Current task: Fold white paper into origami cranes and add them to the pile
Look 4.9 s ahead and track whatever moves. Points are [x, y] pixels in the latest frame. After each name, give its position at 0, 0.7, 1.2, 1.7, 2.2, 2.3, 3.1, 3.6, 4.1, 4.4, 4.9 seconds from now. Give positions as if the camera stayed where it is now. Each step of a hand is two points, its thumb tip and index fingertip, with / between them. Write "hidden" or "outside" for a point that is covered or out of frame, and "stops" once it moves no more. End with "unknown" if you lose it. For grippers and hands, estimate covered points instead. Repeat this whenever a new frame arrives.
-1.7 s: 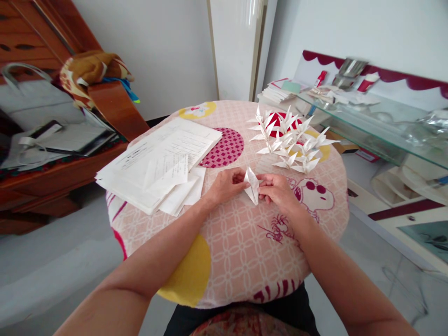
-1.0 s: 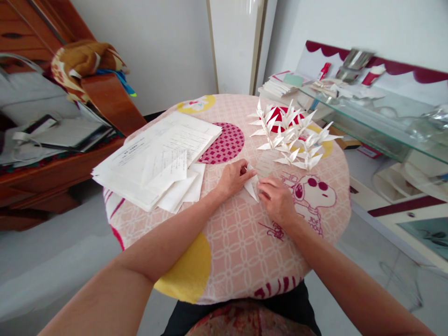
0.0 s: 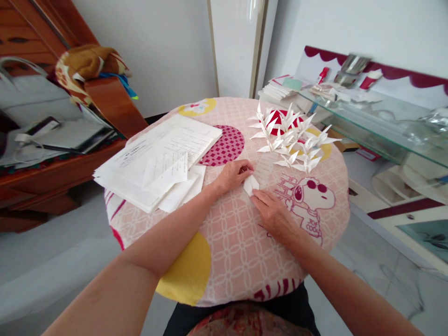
partly folded white paper crane: [251, 186] [251, 185] [254, 193] [255, 194] [255, 194] [255, 193] [255, 194] [256, 192] [253, 188] [252, 185] [251, 183]
left hand: [251, 172]/[252, 174] [248, 176]/[254, 172] [253, 191]/[258, 191] [254, 192]/[254, 194] [254, 190]/[253, 193] [254, 190]/[254, 193] [253, 190]/[254, 194] [253, 190]/[253, 194] [246, 188]/[251, 183] [243, 185]/[248, 179] [243, 183]/[248, 168]
right hand: [255, 213]/[246, 201] [254, 200]/[244, 198] [265, 198]/[253, 198] [266, 202]/[252, 203] [266, 203]/[253, 205] [265, 204]/[252, 205] [266, 203]/[252, 200] [260, 205]/[249, 202] stops

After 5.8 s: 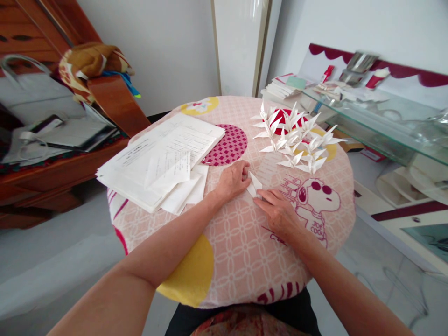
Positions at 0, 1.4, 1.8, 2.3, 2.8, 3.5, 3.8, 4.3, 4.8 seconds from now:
left hand: [246, 179]/[249, 168] [247, 177]/[250, 166] [251, 179]/[250, 174] [247, 178]/[251, 175] [248, 173]/[249, 173] [246, 172]/[248, 172] [244, 170]/[247, 170] [252, 178]/[249, 165] [242, 167]/[246, 161]

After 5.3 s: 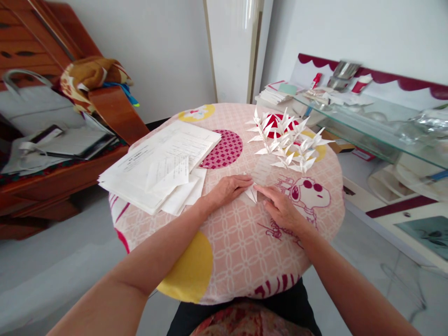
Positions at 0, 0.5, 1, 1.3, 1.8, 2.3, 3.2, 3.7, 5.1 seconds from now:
partly folded white paper crane: [251, 192] [251, 192] [252, 192] [251, 190] [251, 189] [251, 189] [248, 181] stops
left hand: [248, 188]/[255, 185] [247, 188]/[255, 185] [247, 188]/[255, 184] [249, 191]/[255, 185] [243, 187]/[253, 183] [238, 180]/[248, 177] [238, 185]/[244, 188] stops
right hand: [267, 201]/[252, 187] [268, 205]/[249, 196] [274, 218]/[255, 212] [263, 205]/[246, 198] [260, 216]/[245, 208] [271, 209]/[258, 206] [248, 176]/[243, 178] [248, 188]/[247, 192] [251, 184]/[250, 191]

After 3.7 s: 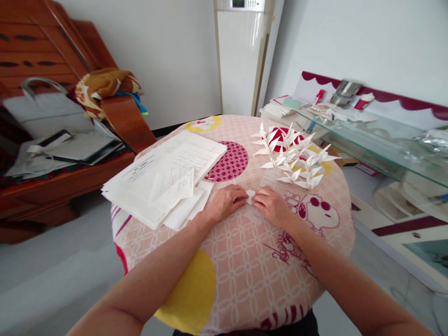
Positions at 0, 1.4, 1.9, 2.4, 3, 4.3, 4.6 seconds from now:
left hand: [245, 201]/[249, 200] [244, 199]/[246, 201] [244, 195]/[244, 200] [248, 198]/[248, 200] [244, 197]/[245, 201] [236, 198]/[243, 191] [242, 196]/[243, 180]
right hand: [253, 202]/[252, 207] [257, 198]/[255, 206] [258, 197]/[257, 206] [257, 198]/[256, 205] [257, 197]/[257, 203] [255, 192]/[253, 193] [257, 194]/[257, 196]

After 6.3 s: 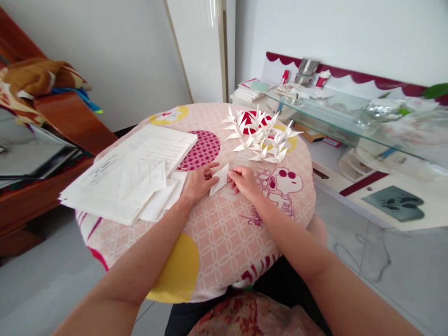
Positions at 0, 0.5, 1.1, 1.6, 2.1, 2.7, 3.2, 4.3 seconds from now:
left hand: [219, 179]/[220, 165] [219, 180]/[223, 166] [217, 183]/[222, 177] [221, 191]/[223, 190] [217, 189]/[220, 191] [216, 188]/[215, 193] [216, 189]/[216, 188] [220, 185]/[221, 179]
right hand: [227, 172]/[229, 180] [230, 175]/[230, 177] [227, 188]/[227, 194] [226, 188]/[226, 194] [227, 185]/[228, 191] [228, 185]/[229, 188] [230, 184]/[229, 187] [228, 185]/[222, 178]

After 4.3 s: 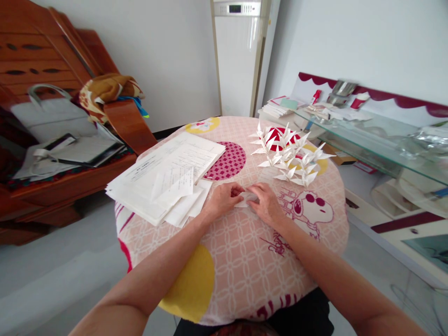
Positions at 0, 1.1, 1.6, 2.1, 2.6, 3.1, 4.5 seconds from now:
left hand: [242, 199]/[244, 193] [244, 209]/[242, 211] [243, 207]/[245, 208] [240, 203]/[240, 207] [240, 203]/[238, 208] [242, 202]/[238, 206] [246, 192]/[242, 198]
right hand: [249, 200]/[245, 192] [250, 207]/[249, 212] [251, 205]/[250, 211] [253, 203]/[252, 209] [253, 203]/[253, 209] [252, 203]/[252, 207] [249, 196]/[246, 199]

